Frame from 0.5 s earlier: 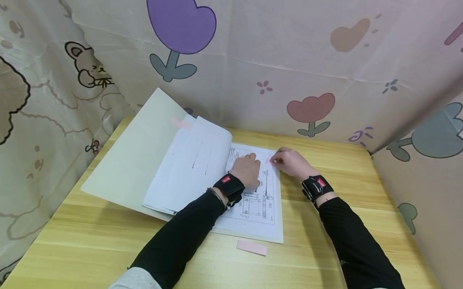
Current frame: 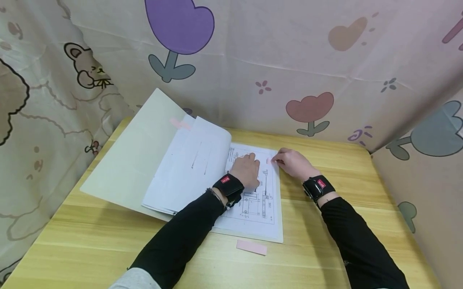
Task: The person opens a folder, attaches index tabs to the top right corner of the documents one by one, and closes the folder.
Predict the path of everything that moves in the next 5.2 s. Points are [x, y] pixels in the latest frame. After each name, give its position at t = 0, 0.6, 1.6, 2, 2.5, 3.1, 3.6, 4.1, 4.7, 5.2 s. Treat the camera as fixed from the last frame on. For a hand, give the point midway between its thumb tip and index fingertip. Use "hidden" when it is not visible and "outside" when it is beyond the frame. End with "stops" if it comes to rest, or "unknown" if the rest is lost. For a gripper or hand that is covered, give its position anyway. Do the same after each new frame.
left hand: [253, 175] [259, 172] [267, 168] [263, 168] [265, 167] [263, 168] [263, 167] [263, 167] [256, 172] [204, 151]
right hand: [271, 162] [271, 163] [272, 165] [272, 165] [272, 165] [270, 165] [268, 166] [278, 169] [279, 169] [267, 192]

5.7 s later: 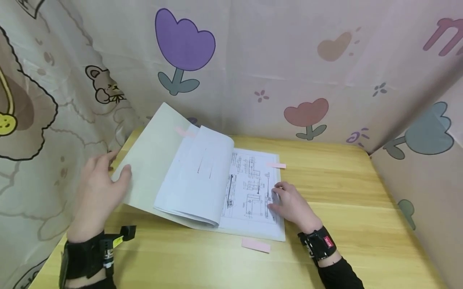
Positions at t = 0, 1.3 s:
pale green folder with documents: [204, 181] [247, 180]
left hand: [115, 160] [247, 188]
right hand: [267, 200] [276, 195]

